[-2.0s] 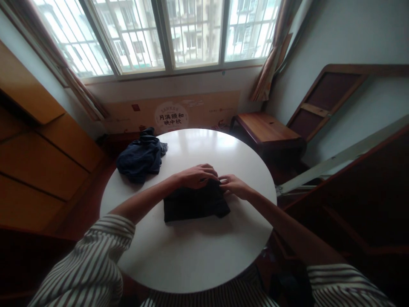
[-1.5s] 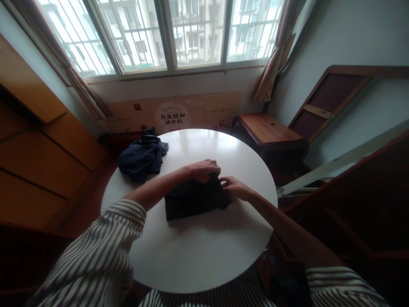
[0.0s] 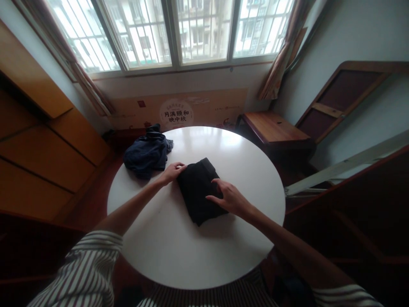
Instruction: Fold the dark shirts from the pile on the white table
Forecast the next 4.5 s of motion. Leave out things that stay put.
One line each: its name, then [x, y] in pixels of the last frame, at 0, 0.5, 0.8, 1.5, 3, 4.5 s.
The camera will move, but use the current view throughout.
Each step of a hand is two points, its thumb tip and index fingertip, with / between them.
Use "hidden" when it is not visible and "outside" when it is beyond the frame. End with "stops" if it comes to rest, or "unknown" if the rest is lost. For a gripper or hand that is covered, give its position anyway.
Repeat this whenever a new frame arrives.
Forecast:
black folded garment: [202, 191] [206, 195] [207, 198] [207, 201] [211, 183] [209, 181]
left hand: [190, 167]/[186, 168] [182, 187]/[179, 178] [181, 186]/[185, 185] [212, 192]/[215, 188] [214, 206]/[215, 187] [204, 205]/[213, 198]
right hand: [207, 197]/[210, 184] [221, 183]/[224, 184] [228, 188]/[234, 192] [223, 200]/[225, 198] [229, 171]/[224, 168] [213, 160]/[216, 158]

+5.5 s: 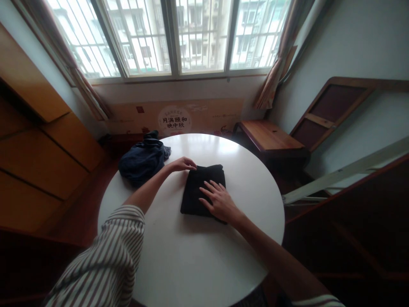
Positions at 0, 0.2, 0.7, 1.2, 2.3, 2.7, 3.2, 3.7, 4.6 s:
black folded garment: [204, 190] [204, 190] [205, 192] [205, 192] [206, 190] [206, 189] [207, 191] [207, 192] [212, 158]
left hand: [196, 170]/[196, 169] [198, 166]/[196, 167] [203, 168]/[200, 167] [202, 163]/[198, 166] [225, 225]/[225, 213] [225, 224]/[226, 212] [227, 229]/[228, 217] [201, 172]/[195, 167] [195, 174]/[208, 171]
right hand: [200, 200]/[199, 189] [201, 200]/[199, 188] [214, 173]/[214, 176] [217, 164]/[215, 167] [214, 171]/[215, 177] [204, 172]/[205, 169] [209, 163]/[209, 164] [214, 178]/[221, 175] [223, 176]/[212, 168]

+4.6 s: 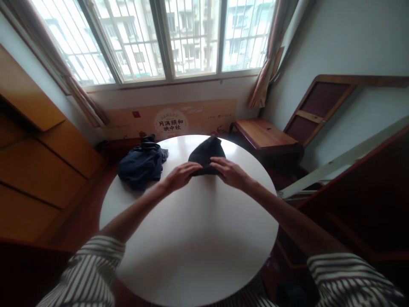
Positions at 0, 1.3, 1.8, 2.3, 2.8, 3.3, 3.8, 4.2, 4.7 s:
black folded garment: [207, 157] [206, 182] [209, 183] [210, 181] [212, 177] [200, 186] stops
left hand: [192, 174]/[204, 170] [194, 174]/[198, 168] [185, 177]/[197, 171] [200, 200]/[211, 199] [198, 149]/[199, 153] [193, 163]/[190, 158] [199, 170]/[198, 163] [195, 164]/[189, 156] [193, 164]/[191, 167]
right hand: [219, 174]/[208, 167] [201, 204]/[198, 187] [208, 236]/[202, 206] [224, 206]/[212, 194] [231, 169]/[229, 159] [210, 186]/[217, 181] [203, 173]/[206, 170] [203, 165]/[202, 165] [193, 166]/[198, 166]

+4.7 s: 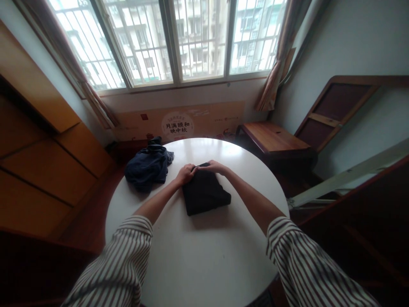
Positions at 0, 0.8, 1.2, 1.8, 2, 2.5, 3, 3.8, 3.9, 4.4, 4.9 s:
black folded garment: [204, 191] [202, 185] [205, 187] [206, 189] [206, 191] [212, 186] [249, 175] stops
navy button-up shirt: [146, 169] [146, 169] [146, 169] [146, 169] [146, 169] [146, 169] [146, 169] [146, 169] [146, 169] [149, 163] [206, 217]
left hand: [198, 168]/[197, 170] [220, 210]/[218, 189] [218, 217]/[223, 201] [234, 224]/[235, 205] [221, 233]/[230, 221] [203, 207]/[209, 194] [246, 193]/[251, 183] [178, 169]/[177, 164] [174, 167]/[170, 163] [147, 146]/[152, 145] [210, 195]/[214, 201]
right hand: [198, 170]/[203, 170] [190, 172]/[197, 173] [194, 168]/[197, 166] [202, 166]/[199, 164] [203, 165]/[201, 160] [207, 186]/[210, 172] [252, 173]/[249, 164] [230, 171]/[231, 161] [229, 172]/[230, 162] [209, 186]/[205, 177] [214, 178]/[206, 177]

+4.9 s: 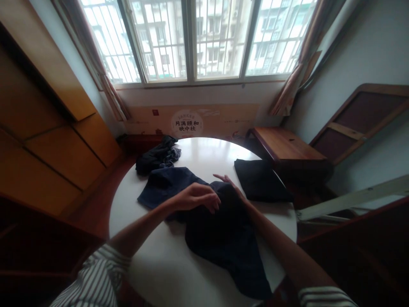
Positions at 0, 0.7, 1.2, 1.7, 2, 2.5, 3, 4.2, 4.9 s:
navy button-up shirt: [208, 217] [209, 210] [194, 185] [193, 193] [202, 189] [198, 194] [191, 188] [205, 199] [203, 207]
left hand: [215, 196]/[218, 203] [208, 241]/[220, 241] [190, 152]/[190, 158] [216, 185]/[214, 187] [200, 167]/[201, 171] [152, 172]/[154, 170] [115, 138]/[123, 134] [149, 196]/[152, 200] [172, 160]/[169, 160]
right hand: [220, 179]/[211, 177] [216, 187]/[211, 182] [226, 176]/[221, 178] [217, 186]/[218, 171] [229, 175]/[230, 165] [240, 175]/[233, 173] [295, 164]/[284, 162] [265, 219]/[258, 214] [209, 201]/[208, 193]

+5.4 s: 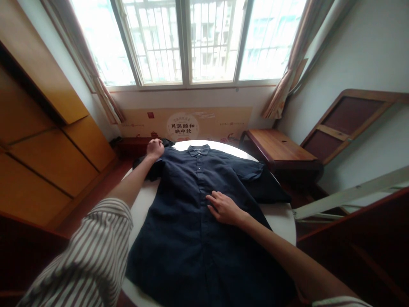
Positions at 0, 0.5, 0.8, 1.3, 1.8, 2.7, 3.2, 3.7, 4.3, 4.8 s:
navy button-up shirt: [201, 209] [201, 206] [202, 204] [202, 214] [198, 193] [196, 203] [196, 210] [196, 206] [198, 205] [196, 208]
left hand: [162, 147]/[162, 145] [195, 154]/[185, 148] [195, 154]/[195, 151] [190, 170]/[192, 167] [201, 143]/[200, 136] [134, 248]/[155, 236] [140, 267]/[148, 266] [209, 180]/[207, 172] [210, 181]/[209, 172] [183, 171]/[190, 164]
right hand: [209, 207]/[206, 200] [205, 203]/[206, 199] [208, 199]/[207, 191] [216, 176]/[214, 170] [209, 141]/[209, 138] [272, 262]/[250, 249] [279, 241]/[263, 237] [237, 156]/[240, 152] [224, 168]/[225, 161] unknown

